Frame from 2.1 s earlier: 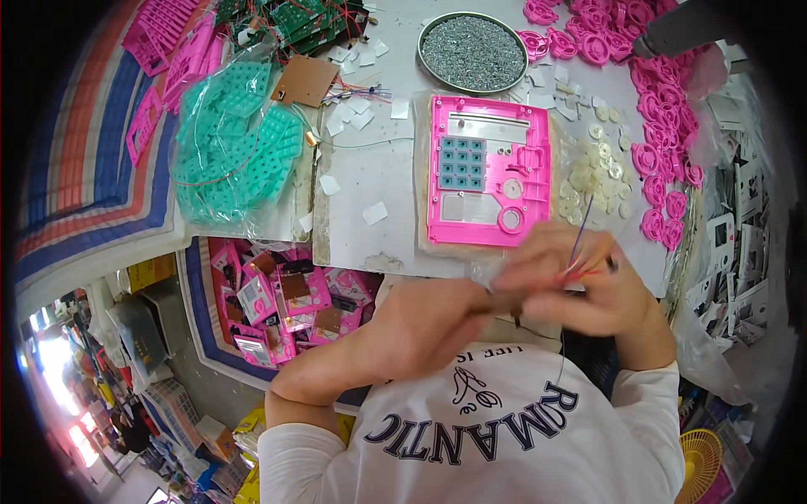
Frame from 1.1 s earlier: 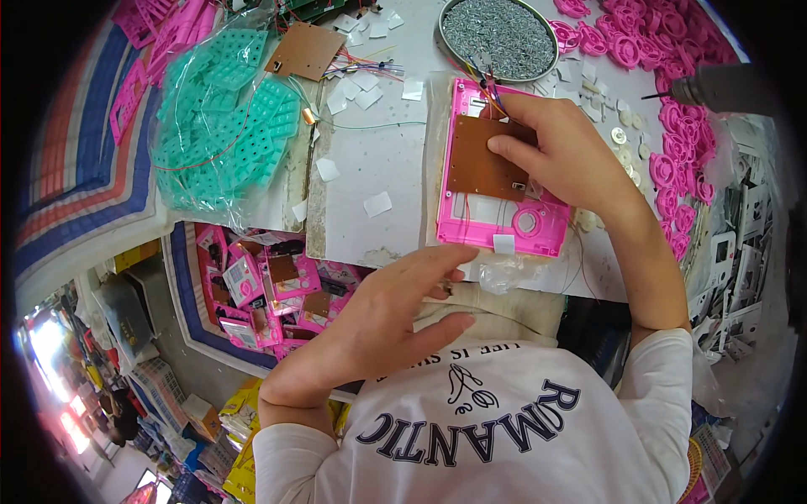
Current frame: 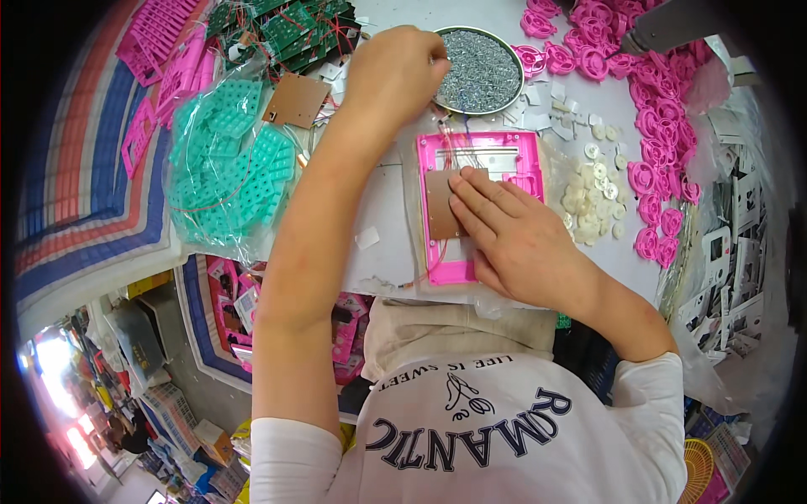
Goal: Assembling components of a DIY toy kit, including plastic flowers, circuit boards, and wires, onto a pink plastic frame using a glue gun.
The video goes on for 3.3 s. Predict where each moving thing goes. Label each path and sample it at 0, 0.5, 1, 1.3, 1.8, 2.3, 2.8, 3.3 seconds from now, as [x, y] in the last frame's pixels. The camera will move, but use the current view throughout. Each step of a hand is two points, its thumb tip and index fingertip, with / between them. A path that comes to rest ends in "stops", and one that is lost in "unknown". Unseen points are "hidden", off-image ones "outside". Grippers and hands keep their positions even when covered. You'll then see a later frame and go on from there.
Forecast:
gray electric screwdriver: [675, 23] [675, 23] [685, 187] [679, 256] [678, 193] [649, 159] [624, 146] [605, 178]
left hand: [446, 76]/[438, 65] [462, 51]/[448, 59] [489, 227]/[497, 219] [486, 246]/[487, 236] [467, 80]/[456, 72] [466, 47]/[455, 46] [461, 182]/[464, 169] [459, 214]/[466, 194]
right hand: [476, 256]/[463, 198] [687, 152]/[698, 117] [678, 195]/[633, 107] [668, 293]/[659, 197] [648, 204]/[639, 146] [545, 161]/[547, 121] [492, 179]/[503, 142] [518, 203]/[511, 137]

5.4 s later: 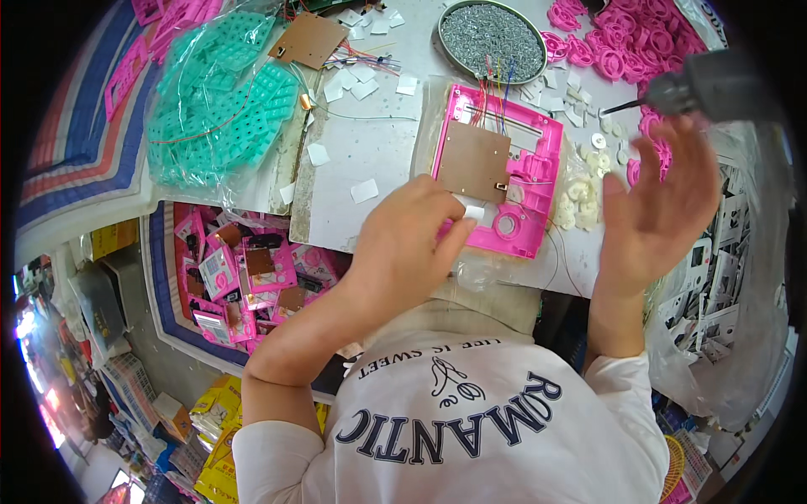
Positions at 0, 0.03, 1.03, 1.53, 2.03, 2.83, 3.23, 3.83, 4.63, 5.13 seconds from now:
copper foil tab with white backing: [473, 213] [472, 209] [468, 195] stops
left hand: [468, 227]/[459, 223] [466, 223]/[455, 220] [449, 203]/[451, 194] [455, 206]/[450, 194] [450, 200]/[455, 191] [446, 206]/[449, 197] stops
right hand: [586, 177]/[633, 131] [563, 187]/[599, 145] [474, 196]/[487, 193] stops

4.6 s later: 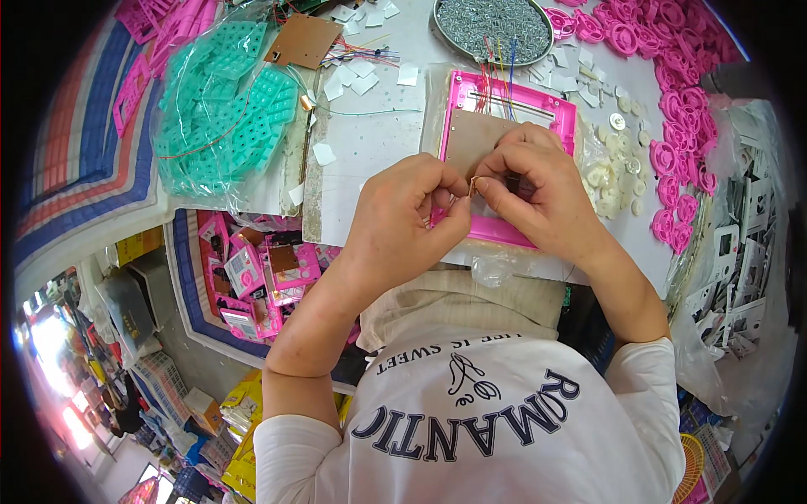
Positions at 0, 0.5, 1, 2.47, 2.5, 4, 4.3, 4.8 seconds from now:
copper foil tab with white backing: [472, 185] [471, 185] [472, 185] [466, 208] [463, 208] [465, 196] stops
left hand: [456, 202]/[455, 193] [458, 202]/[457, 193] [457, 205]/[455, 192] [468, 189]/[471, 180] [468, 188]/[470, 176] [433, 136]/[444, 150] [450, 196]/[456, 187] [484, 233]/[500, 223]
right hand: [483, 189]/[491, 181] [486, 189]/[492, 183] [487, 190]/[493, 183] [484, 227]/[478, 211] [486, 222]/[479, 207] [478, 249]/[464, 198] [500, 238]/[482, 194] [537, 229]/[540, 208]

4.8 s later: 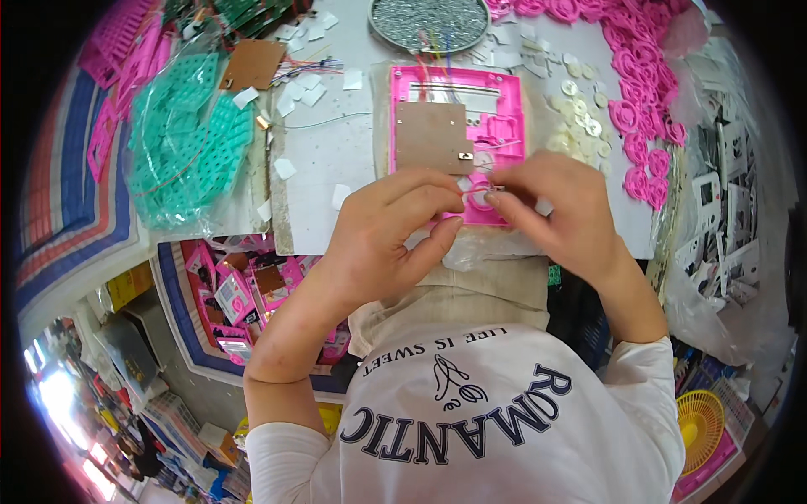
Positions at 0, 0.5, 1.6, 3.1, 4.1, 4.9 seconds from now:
left hand: [445, 217]/[457, 205] [453, 231]/[463, 211] [453, 159]/[441, 132] [453, 107]/[453, 103] [461, 111]/[457, 103] [464, 113]/[462, 104]
right hand: [498, 205]/[497, 183] [503, 230]/[507, 214] [454, 91]/[464, 88] [484, 163]/[489, 158] [505, 130]/[497, 116] [491, 154]/[485, 133]

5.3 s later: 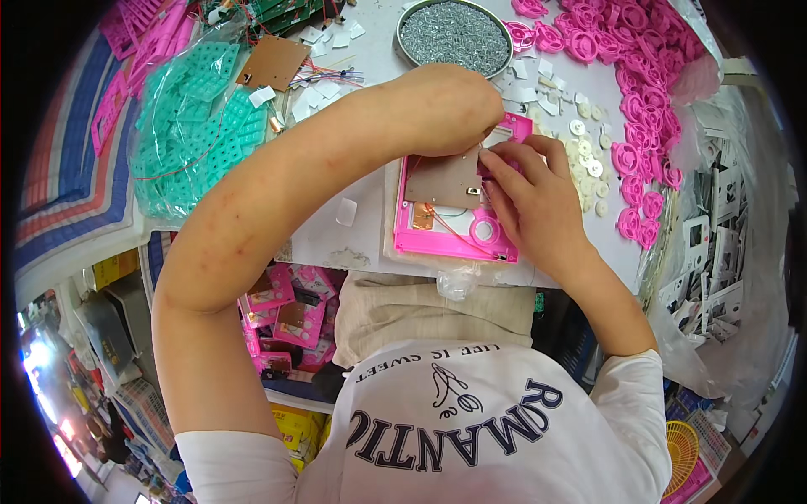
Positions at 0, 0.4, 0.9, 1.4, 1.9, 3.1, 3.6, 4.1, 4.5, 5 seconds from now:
left hand: [473, 132]/[462, 127] [486, 111]/[487, 97] [458, 105]/[446, 92] [450, 129]/[449, 113] [460, 136]/[461, 126] [404, 150]/[408, 142] [432, 146]/[434, 138] [436, 148]/[442, 140] [441, 174]/[446, 164] [449, 171]/[447, 156]
right hand: [493, 185]/[487, 154] [492, 198]/[487, 159] [473, 106]/[476, 95] [488, 140]/[481, 113] [500, 165]/[474, 114] [707, 195]/[723, 190] [605, 131]/[603, 117] outside unknown

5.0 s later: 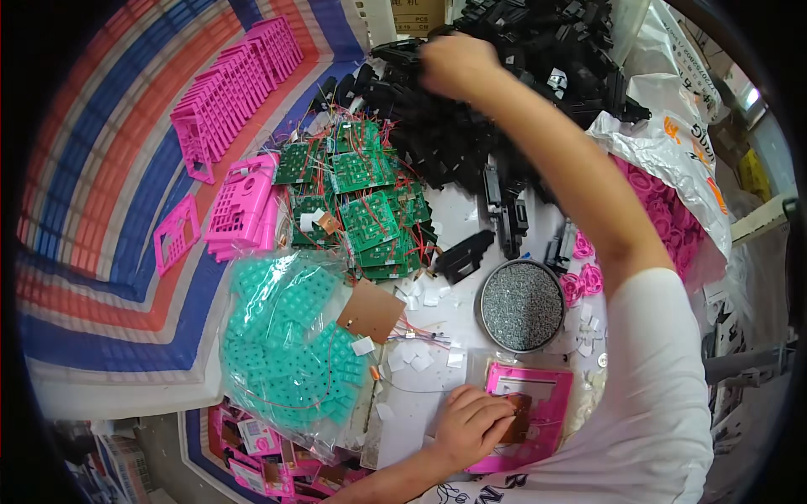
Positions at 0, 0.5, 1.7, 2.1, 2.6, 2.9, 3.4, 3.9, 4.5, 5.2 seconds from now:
black plastic slot module: hidden hidden [532, 419] [528, 428] [516, 418] [516, 417] [513, 420] [523, 425] [520, 430] [510, 425]
bunch of black plastic parts: [473, 126] [505, 183] [586, 322] stops
left hand: [508, 417]/[510, 411] [510, 415]/[511, 407] [501, 396]/[503, 391] [515, 410]/[517, 405] [499, 407]/[504, 400] [507, 408]/[510, 401] [503, 410]/[505, 402] [502, 416]/[509, 408] [501, 414]/[495, 411] [503, 403]/[494, 396]
right hand: [434, 85]/[437, 71] [473, 153]/[478, 128] [546, 436]/[557, 409] [548, 440]/[555, 415] [537, 431]/[542, 402] [537, 430]/[542, 402] [534, 430]/[537, 403] [533, 436]/[529, 407] [532, 438]/[520, 417] [531, 433]/[519, 411]

